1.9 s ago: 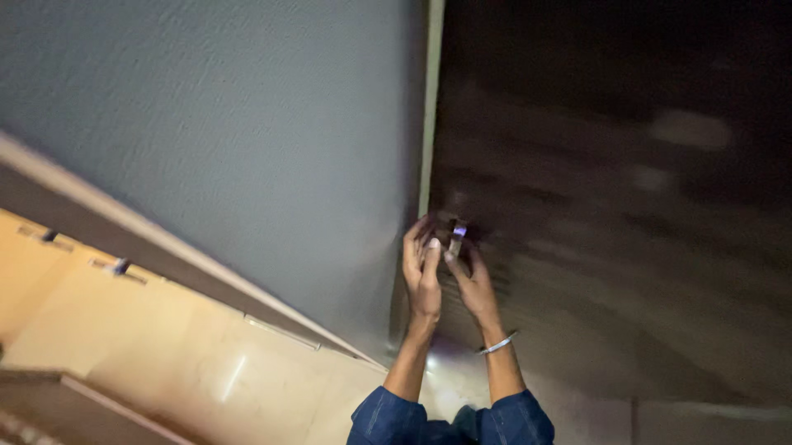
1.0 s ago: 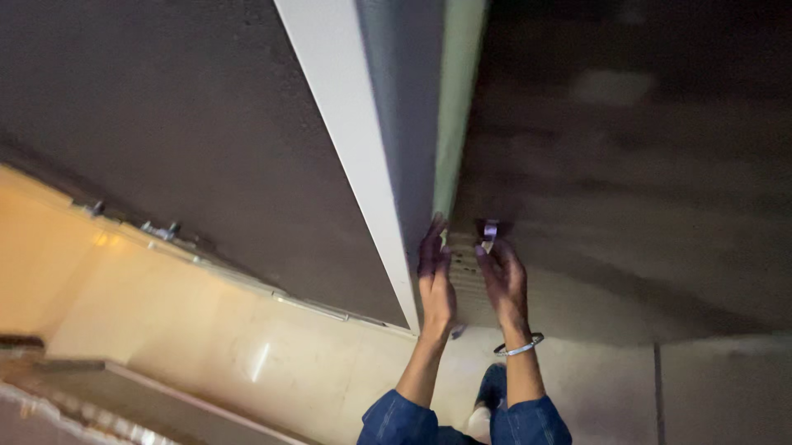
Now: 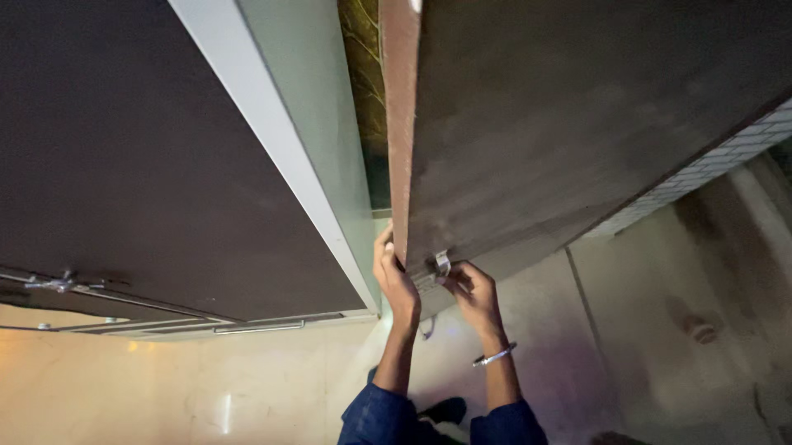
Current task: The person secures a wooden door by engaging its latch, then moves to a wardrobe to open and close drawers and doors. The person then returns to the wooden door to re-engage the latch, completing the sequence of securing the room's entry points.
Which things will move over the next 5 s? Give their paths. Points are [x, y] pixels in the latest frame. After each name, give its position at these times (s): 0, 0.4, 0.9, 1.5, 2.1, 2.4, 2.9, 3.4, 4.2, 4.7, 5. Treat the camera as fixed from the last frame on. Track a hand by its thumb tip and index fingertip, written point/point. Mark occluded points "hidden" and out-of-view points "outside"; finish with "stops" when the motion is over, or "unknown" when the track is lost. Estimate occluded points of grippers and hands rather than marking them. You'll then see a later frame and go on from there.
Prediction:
wooden door: [544, 130] [539, 161] [496, 196] [593, 269] [659, 308] [679, 319] [723, 335] [759, 339] outside outside [784, 227]
left hand: [387, 246]/[397, 226] [382, 237]/[391, 215] [400, 263]/[423, 248] [473, 296]/[492, 306] [550, 371]/[554, 365] [574, 400]/[568, 398] [606, 438]/[612, 423] outside outside outside outside
right hand: [440, 279]/[443, 275] [444, 300]/[448, 294] [436, 303]/[448, 289] [498, 366]/[504, 351] [556, 420]/[568, 402] [576, 437]/[580, 427] outside outside outside outside outside

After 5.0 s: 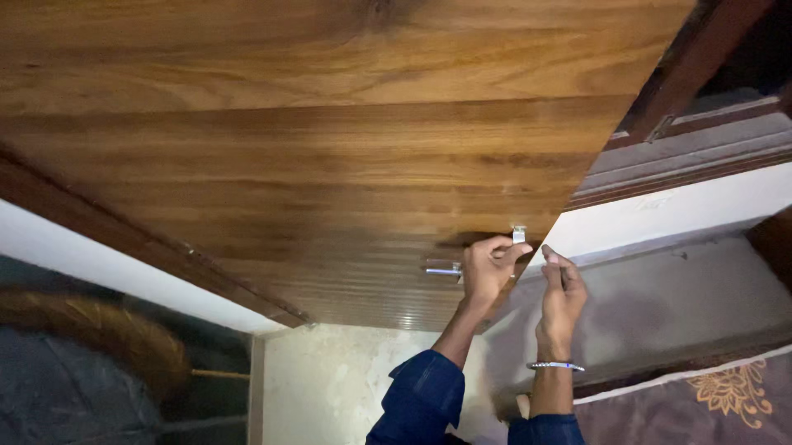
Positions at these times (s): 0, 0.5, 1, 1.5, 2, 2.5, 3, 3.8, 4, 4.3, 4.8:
wooden door: [353, 167] [346, 161] [344, 164] [349, 170] [362, 181] [366, 175] stops
metal sliding latch bolt: [463, 273] [463, 273] [463, 273] [463, 273] [491, 279] [497, 279] [502, 282] [516, 285] stops
left hand: [527, 245]/[518, 249] [539, 234]/[526, 237] [541, 239]/[528, 240] [553, 253]/[537, 257] [566, 261]/[551, 259] [577, 264]/[558, 262] [573, 265]/[558, 266] [574, 266]/[556, 266] [579, 269]/[569, 264] [570, 271]/[564, 267] [548, 275]/[562, 265]
right hand: [552, 261]/[546, 255] [549, 265]/[545, 259] [554, 279]/[548, 272] [541, 291]/[539, 282] [496, 305]/[503, 287] [482, 302]/[495, 287] [506, 300]/[519, 298] [509, 304]/[521, 295] [503, 301]/[507, 300] [508, 300]/[504, 302] [517, 297]/[503, 305]

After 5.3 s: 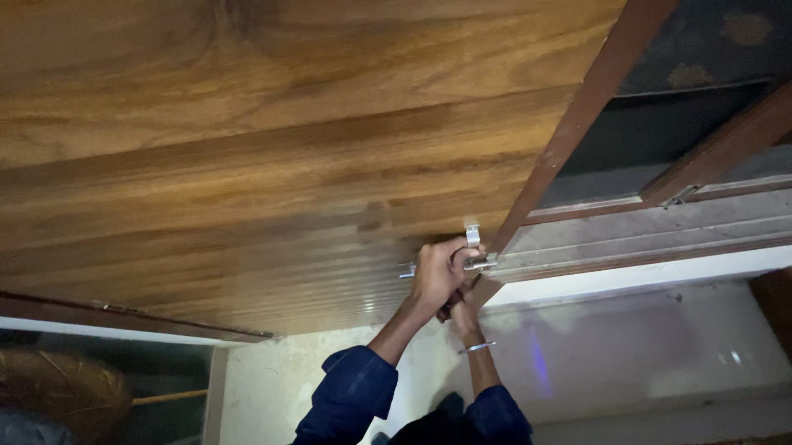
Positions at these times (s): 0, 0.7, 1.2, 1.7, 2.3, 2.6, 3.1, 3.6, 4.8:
right hand: [446, 283]/[441, 286] [451, 287]/[445, 287] [448, 283]/[441, 288] [449, 288]/[449, 278] [452, 282]/[452, 271] [457, 284]/[458, 279] [453, 286]/[457, 276] [457, 289]/[458, 286] [466, 293]/[462, 287]

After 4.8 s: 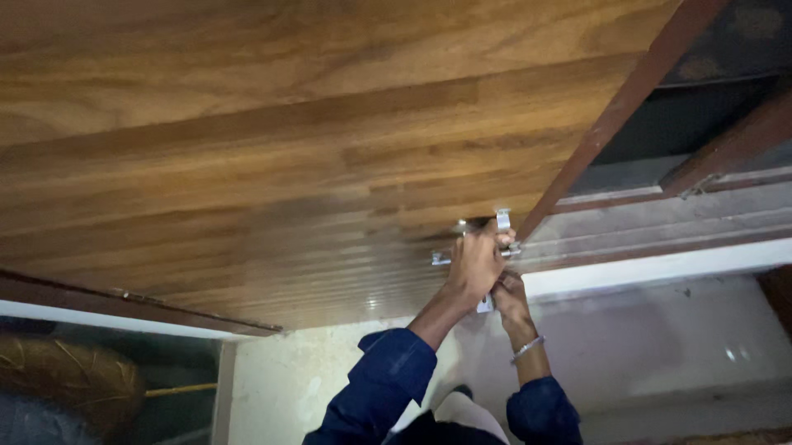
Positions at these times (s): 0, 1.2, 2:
wooden door: [309, 167] [316, 167] [343, 176]
metal sliding latch bolt: [476, 257] [484, 256] [495, 262]
left hand: [496, 248]/[506, 229] [500, 241]/[516, 231] [511, 240]/[520, 236]
right hand: [486, 280]/[481, 274] [484, 278]/[489, 275] [506, 285]/[516, 279]

